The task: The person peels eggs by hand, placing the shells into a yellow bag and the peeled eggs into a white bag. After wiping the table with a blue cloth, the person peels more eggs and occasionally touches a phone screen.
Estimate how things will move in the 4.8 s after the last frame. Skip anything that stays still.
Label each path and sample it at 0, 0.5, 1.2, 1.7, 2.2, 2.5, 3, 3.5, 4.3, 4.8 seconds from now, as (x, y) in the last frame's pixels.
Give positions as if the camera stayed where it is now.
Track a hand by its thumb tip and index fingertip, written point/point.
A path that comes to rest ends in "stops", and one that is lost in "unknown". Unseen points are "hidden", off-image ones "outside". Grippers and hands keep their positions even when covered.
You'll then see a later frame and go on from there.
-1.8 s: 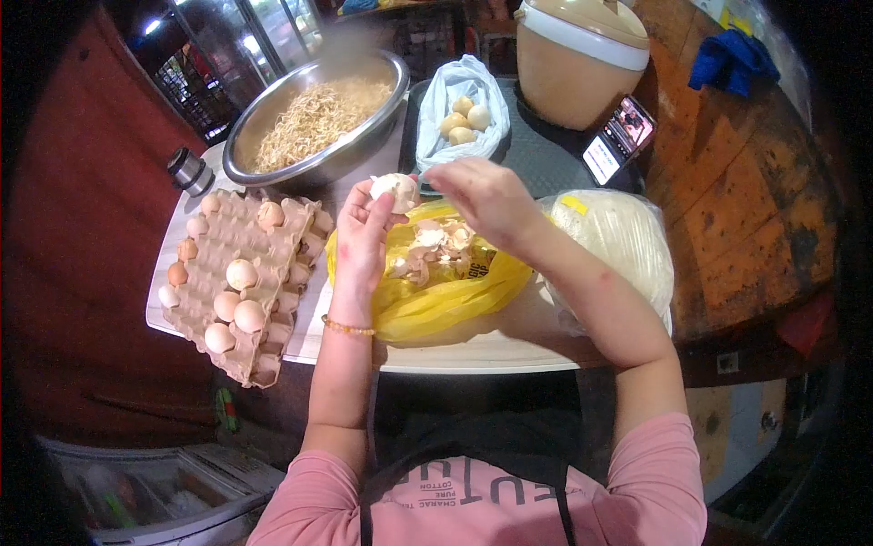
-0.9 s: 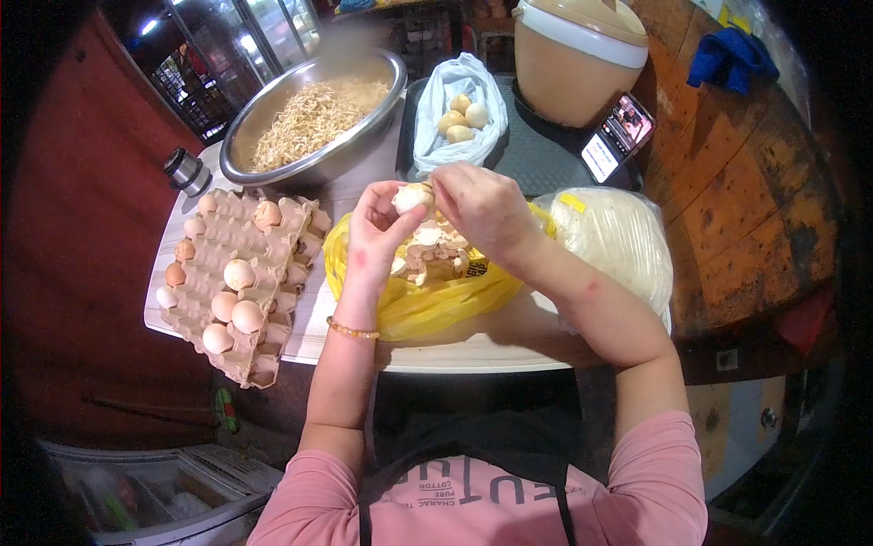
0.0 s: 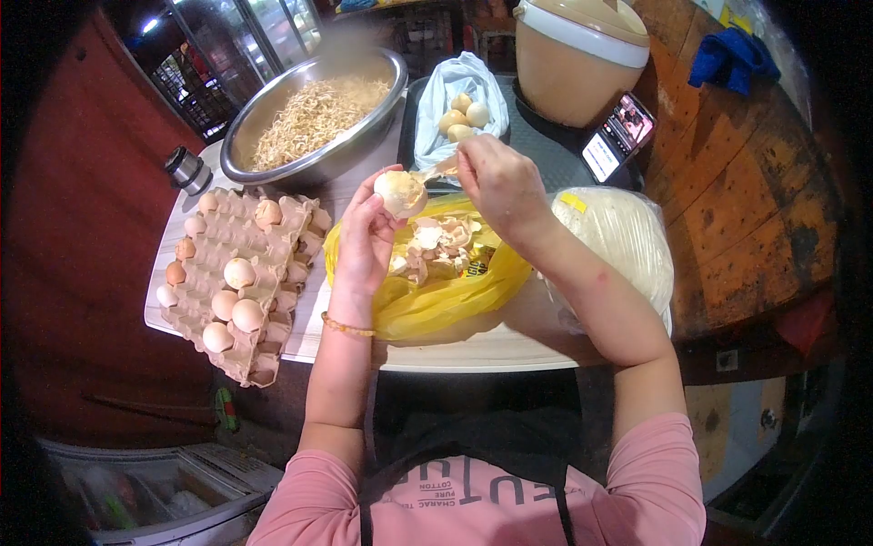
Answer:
pale boiled egg: (401, 192) (390, 179) (387, 176) (405, 176) (414, 183) (411, 182) (416, 185) (416, 181) (391, 197) (409, 186)
left hand: (379, 191)/(391, 164) (359, 187)/(385, 166) (365, 188)/(375, 159) (396, 195)/(379, 161) (409, 197)/(393, 167) (407, 198)/(391, 167) (414, 201)/(393, 168) (408, 197)/(391, 167) (380, 181)/(402, 176) (386, 153)/(417, 165)
right hand: (460, 154)/(470, 154) (458, 163)/(463, 158) (463, 176)/(452, 169) (414, 202)/(415, 151) (430, 181)/(429, 144) (428, 179)/(430, 152) (435, 177)/(431, 154) (451, 162)/(448, 155) (457, 156)/(456, 158) (417, 219)/(440, 199)

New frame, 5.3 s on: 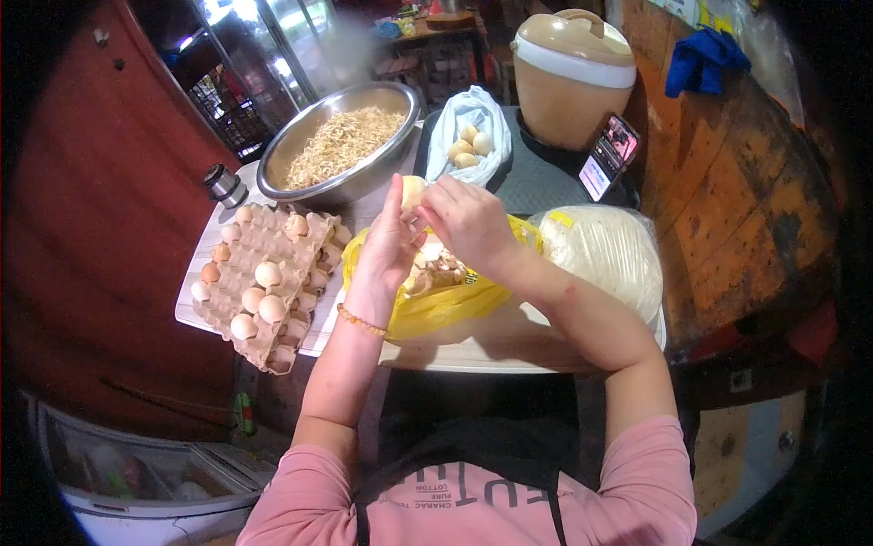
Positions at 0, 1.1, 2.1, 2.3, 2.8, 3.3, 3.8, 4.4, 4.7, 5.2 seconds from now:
pale boiled egg: (412, 194) (412, 176) (423, 163) (428, 164) (444, 138) (467, 113) (478, 117) stops
left hand: (392, 175)/(420, 185) (381, 161)/(422, 162) (395, 151)/(438, 151) (398, 150)/(441, 152) (441, 116)/(442, 134) (482, 103)/(448, 99) (457, 124)/(441, 108) (397, 212)/(391, 182) (664, 106)/(671, 66) (712, 28)/(705, 35)
right hand: (425, 210)/(435, 203) (427, 206)/(434, 196) (433, 194)/(441, 184) (434, 191)/(441, 186) (434, 247)/(431, 240) (435, 239)/(438, 224) (440, 208)/(455, 209) (443, 248)/(435, 230) (426, 246)/(404, 207) (422, 219)/(408, 188)

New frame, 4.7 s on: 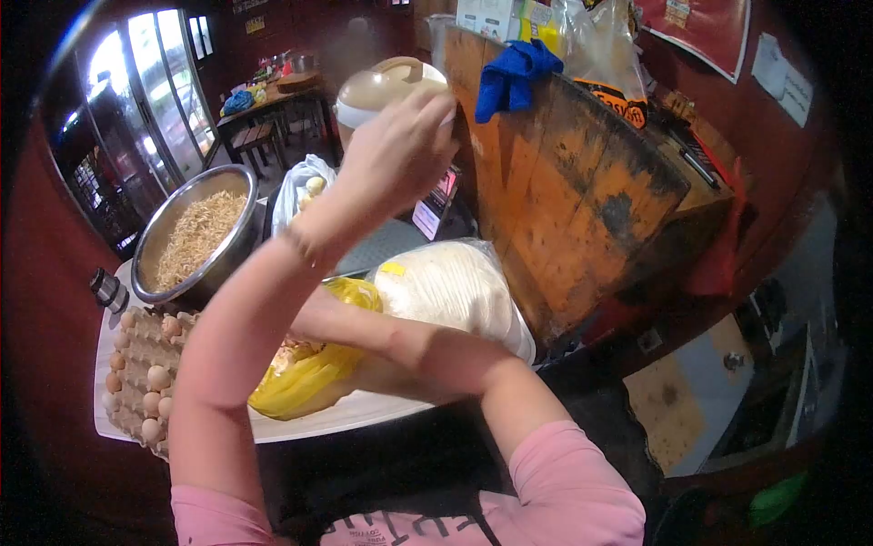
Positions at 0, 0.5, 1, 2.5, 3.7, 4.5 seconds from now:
blue cloth: (514, 75) (525, 72) (147, 203) (145, 389) (197, 345) (208, 302)
left hand: (450, 143)/(455, 101) (515, 42)/(509, 52) (141, 179)/(164, 141) (125, 375)/(130, 364) (141, 312)/(170, 289) (163, 298)/(164, 278)
right hand: (279, 325)/(251, 295) (262, 305)/(248, 278) (273, 321)/(284, 319) (203, 401)/(172, 342) (187, 350)/(176, 332) (229, 335)/(225, 318)

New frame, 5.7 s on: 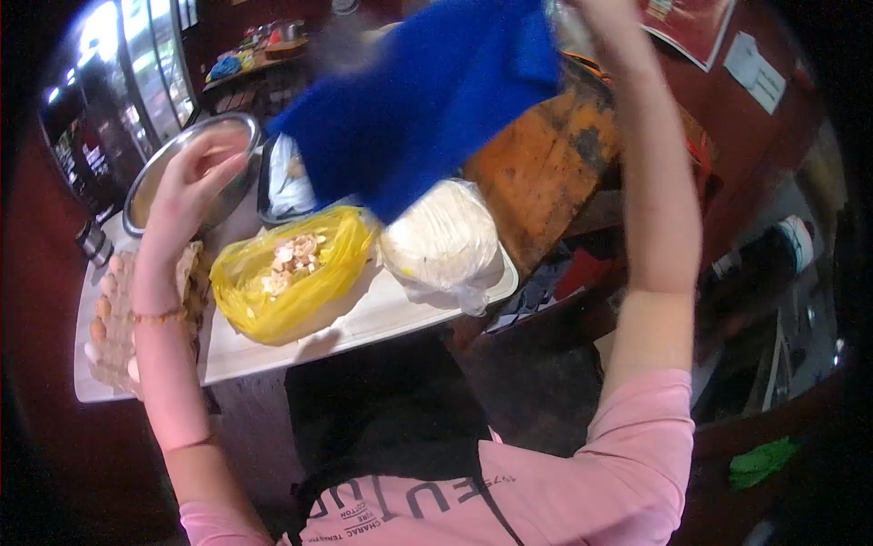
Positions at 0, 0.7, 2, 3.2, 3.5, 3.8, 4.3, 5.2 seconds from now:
pale boiled egg: (139, 368) (139, 368) (139, 368) (139, 368) (139, 368) (138, 367) (137, 370) (216, 325)
blue cloth: (416, 102) (577, 83) stops
left hand: (235, 158)/(240, 143) (254, 263)/(256, 250) unknown
right hand: outside (562, 93)/(564, 75) unknown

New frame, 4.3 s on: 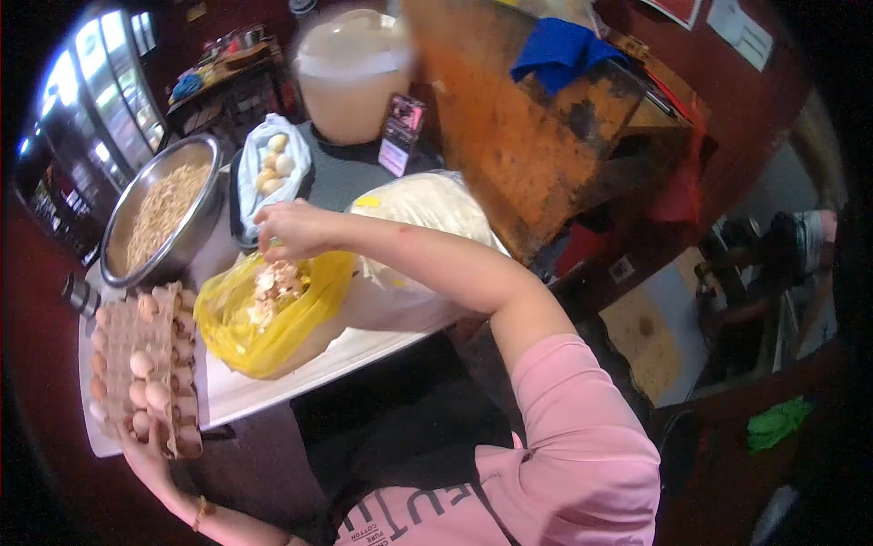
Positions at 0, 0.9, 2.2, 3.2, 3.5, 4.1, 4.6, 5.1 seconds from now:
pale boiled egg: (143, 425) (209, 366) (242, 249) (235, 251) (236, 251) stops
left hand: (149, 417)/(128, 410) (216, 367)/(195, 350) (220, 248)/(238, 235) (209, 241)/(242, 240) (208, 241)/(236, 239) (217, 246)/(242, 244) (220, 245)/(239, 247) (216, 247)/(234, 250)
right hand: (271, 260)/(269, 252) (251, 233)/(250, 226) (229, 266)/(214, 223) (240, 263)/(220, 233) (233, 260)/(216, 222) (230, 250)/(219, 229) (233, 249)/(221, 236) (236, 236)/(231, 230)

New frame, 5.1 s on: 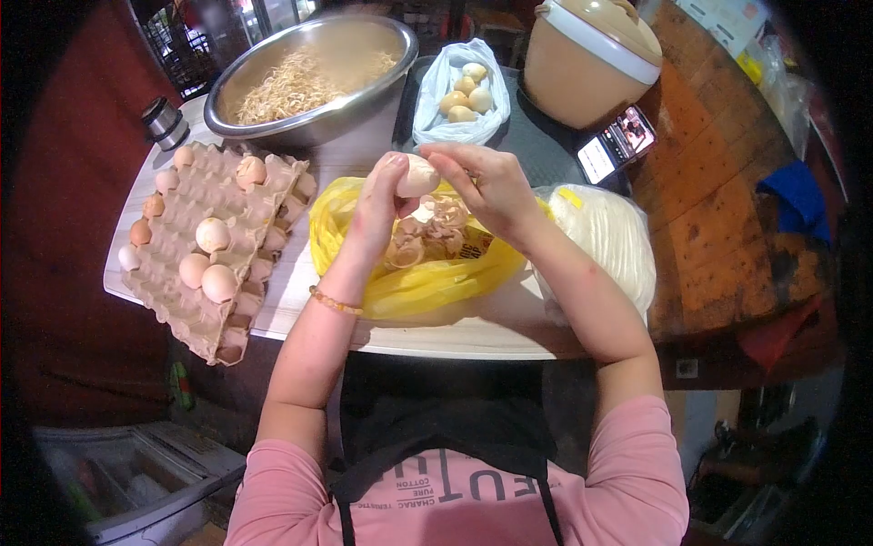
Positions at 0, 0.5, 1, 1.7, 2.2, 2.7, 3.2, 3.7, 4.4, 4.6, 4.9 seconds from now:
pale boiled egg: (416, 175) (420, 181) (412, 178) (419, 181) (419, 177) (423, 182) (396, 163) (437, 174) stops
left hand: (398, 152)/(417, 167) (407, 160)/(424, 172) (399, 160)/(413, 157) (405, 159)/(417, 160) (406, 162)/(416, 157) (411, 165)/(421, 158) (379, 160)/(384, 138) (442, 187)/(419, 155) stops
right hand: (438, 157)/(431, 145) (437, 171)/(440, 168) (436, 167)/(439, 159) (438, 162)/(439, 163) (438, 160)/(431, 160) (445, 153)/(440, 154) (434, 166)/(427, 162) (454, 146)/(449, 148) (457, 143)/(455, 153) (457, 142)/(457, 156) (463, 138)/(454, 142)

